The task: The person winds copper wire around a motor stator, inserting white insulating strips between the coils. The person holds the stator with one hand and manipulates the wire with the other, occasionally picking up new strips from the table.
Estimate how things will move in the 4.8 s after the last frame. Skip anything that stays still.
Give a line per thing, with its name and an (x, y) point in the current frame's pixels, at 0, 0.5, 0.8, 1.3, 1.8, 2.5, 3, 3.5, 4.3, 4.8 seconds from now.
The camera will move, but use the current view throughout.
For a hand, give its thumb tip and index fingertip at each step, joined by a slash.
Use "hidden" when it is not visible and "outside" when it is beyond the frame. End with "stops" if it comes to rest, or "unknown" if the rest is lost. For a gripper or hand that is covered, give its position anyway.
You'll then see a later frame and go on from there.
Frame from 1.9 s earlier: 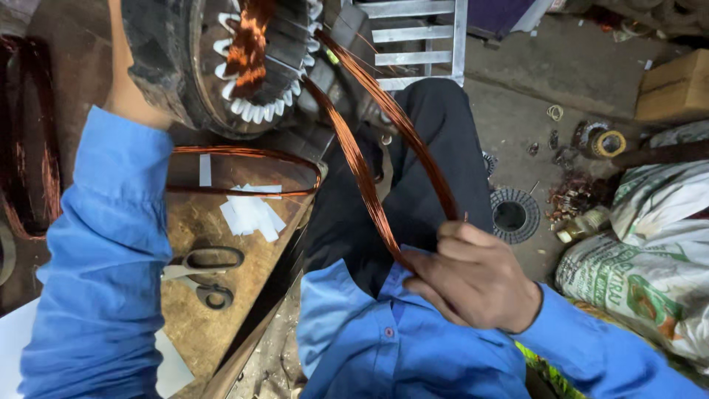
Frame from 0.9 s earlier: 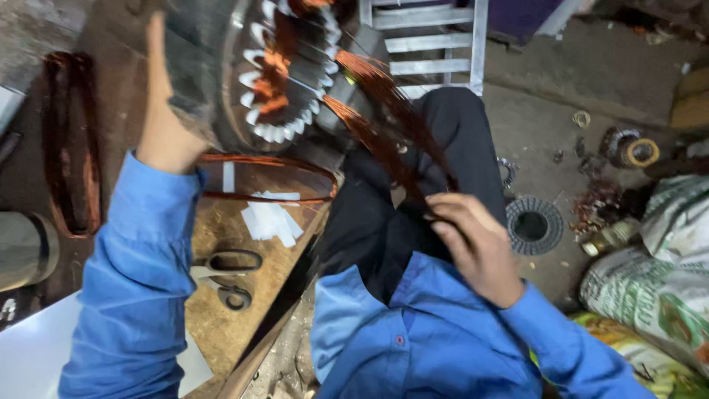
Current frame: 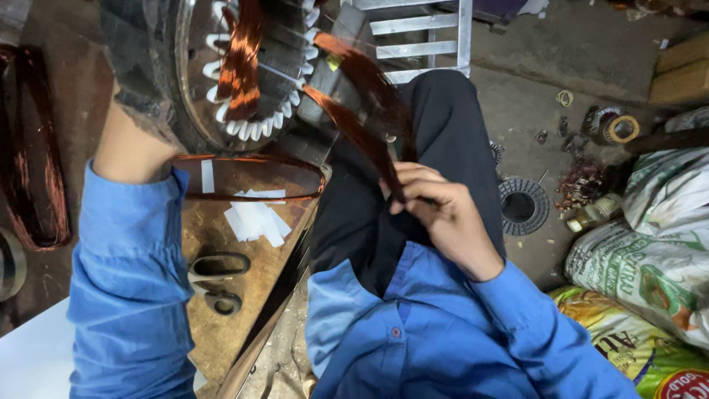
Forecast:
dark metal motor stator: (216, 61) (223, 65) (230, 71) (216, 67) (216, 67) (242, 71) (235, 78) (227, 87) (244, 83) (237, 69)
copper wire coil: (371, 116) (380, 124) (386, 119) (354, 118) (331, 59) (343, 133) (347, 141) (343, 146) (341, 135) (346, 133)
left hand: (201, 63)/(163, 8) (202, 80)/(180, 30) (153, 62)/(142, 23) (361, 260)/(378, 206) (160, 75)/(162, 61) (191, 14)/outside (159, 2)/outside (169, 27)/outside (199, 23)/outside (222, 49)/(193, 8)
right hand: (404, 210)/(400, 205) (457, 204)/(442, 198) (466, 206)/(444, 202) (451, 177)/(352, 197) (361, 38)/(381, 49) (345, 62)/(344, 43) (366, 71)/(348, 52) (367, 68)/(345, 47) (369, 61)/(349, 33) (365, 52)/(354, 34)

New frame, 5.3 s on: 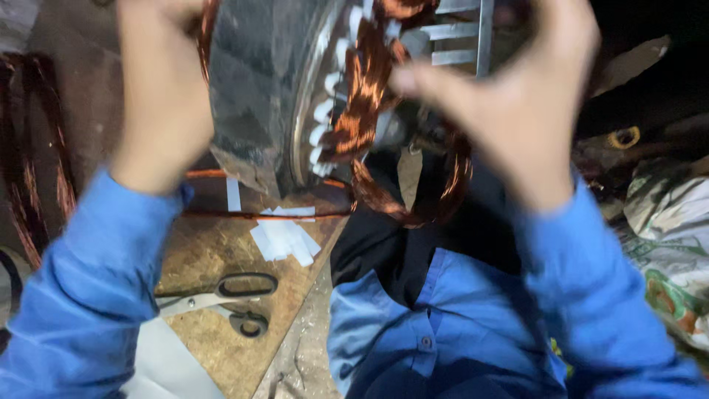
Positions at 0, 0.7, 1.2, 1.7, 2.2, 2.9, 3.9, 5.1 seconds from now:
dark metal motor stator: (294, 89) (304, 71) (293, 73) (285, 93) (281, 97) (279, 95) (264, 89) (236, 93)
copper wire coil: (406, 133) (404, 96) (410, 111) (410, 117) (405, 118) (404, 119) (415, 116) (421, 108)
left hand: (279, 57)/(259, 8) (290, 107)/(309, 65) (274, 111)/(289, 63) (268, 115)/(281, 54) (270, 126)/(275, 68) (291, 106)/(294, 46) (243, 81)/(225, 45) (215, 36)/outside

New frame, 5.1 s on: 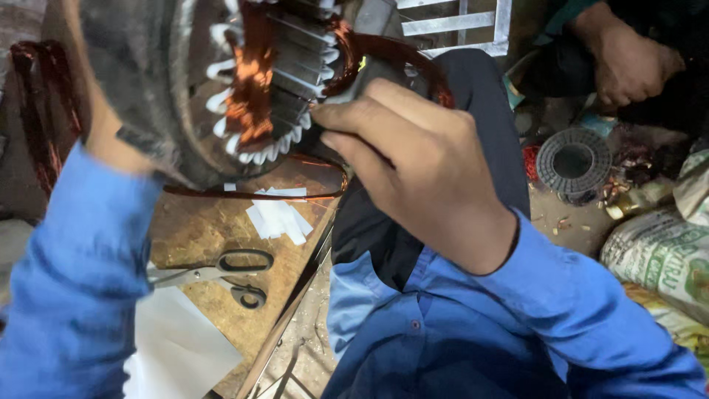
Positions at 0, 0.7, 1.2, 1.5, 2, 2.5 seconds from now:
dark metal motor stator: (211, 72) (250, 74) (259, 69) (241, 62) (242, 48) (247, 40)
copper wire coil: (382, 83) (390, 96) (393, 83) (394, 77) (420, 97) (388, 98)
left hand: (182, 13)/outside (247, 65)/(202, 5) (277, 90)/(235, 45) (341, 134)/(278, 93) (322, 89)/(253, 64) (330, 82)/(289, 60)
right hand: (342, 142)/(341, 120) (402, 85)/(378, 53) unknown

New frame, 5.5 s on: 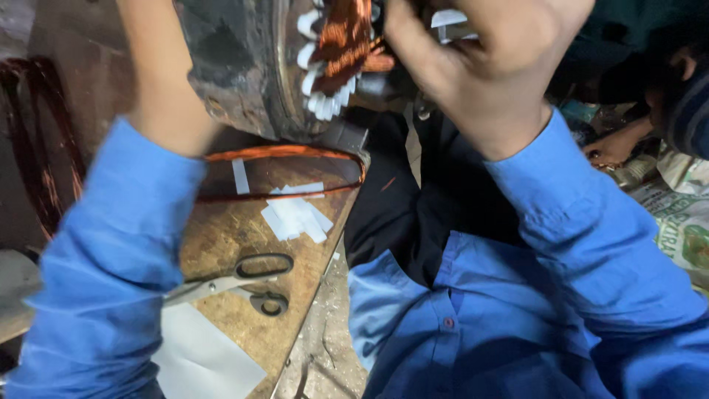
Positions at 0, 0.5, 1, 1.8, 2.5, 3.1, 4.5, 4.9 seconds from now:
dark metal motor stator: (277, 55) (279, 60) (301, 26) (301, 26) (301, 26) (309, 19) outside outside
white insulating strip: hidden hidden hidden (397, 215) (413, 216) hidden outside outside

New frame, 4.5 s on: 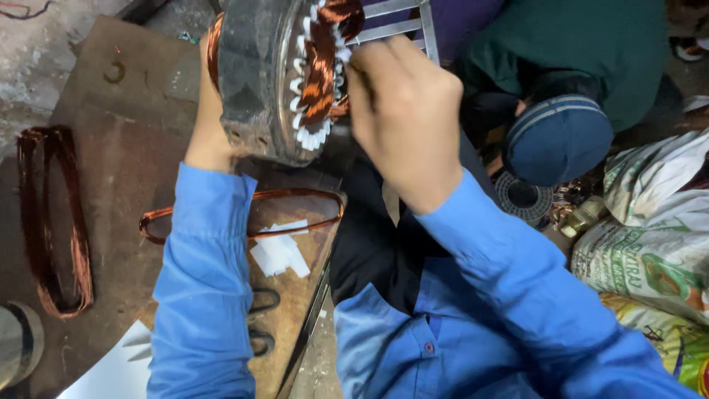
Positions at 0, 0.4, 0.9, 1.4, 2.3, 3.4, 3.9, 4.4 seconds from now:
dark metal motor stator: (282, 75) (280, 75) (273, 85) (278, 70) (282, 83) (281, 64) (282, 85) (282, 97)
copper wire coil: (341, 100) (341, 100) (341, 100) (352, 71) (349, 48) (351, 54) (342, 83) (349, 92)
left hand: (282, 68)/(245, 19) (292, 76)/(247, 26) (275, 74)/(230, 14) (257, 87)/(237, 56) (273, 148)/(258, 125) (283, 119)/(265, 72) (244, 123)/(227, 102) (240, 122)/(229, 113)
right hand: (351, 65)/(358, 60) (354, 69)/(357, 63) (351, 71)/(358, 68) (351, 120)/(362, 93) (340, 133)/(345, 96) (340, 118)/(345, 99) (339, 130)/(344, 111) (336, 136)/(344, 117)

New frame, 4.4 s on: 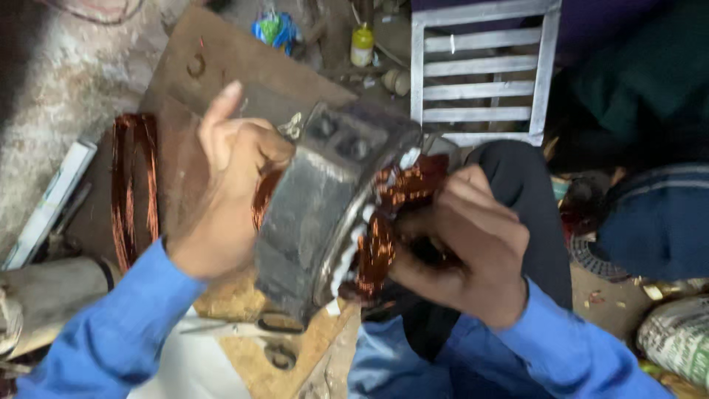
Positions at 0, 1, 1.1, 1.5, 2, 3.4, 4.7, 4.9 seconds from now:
dark metal motor stator: (335, 211) (346, 220) (339, 222) (320, 229) (320, 229) (321, 189) (314, 184) (320, 185)
copper wire coil: (415, 222) (420, 222) (407, 239) (400, 217) (400, 217) (400, 217) (404, 204) (409, 203)
white insulating strip: hidden hidden hidden (334, 306) (408, 341) hidden hidden hidden
left hand: (296, 179)/(286, 168) (299, 210)/(282, 196) (301, 250)/(286, 238) (313, 337)/(307, 327) (410, 370)/(402, 336) (353, 284)/(297, 195) (292, 172)/(289, 150) (301, 153)/(291, 135)
right hand: (392, 240)/(405, 227) (395, 244)/(411, 244) (398, 276)/(413, 268) (355, 328)/(345, 320) (418, 350)/(414, 329) (385, 234)/(392, 221) (406, 233)/(403, 202) (393, 233)/(397, 210)

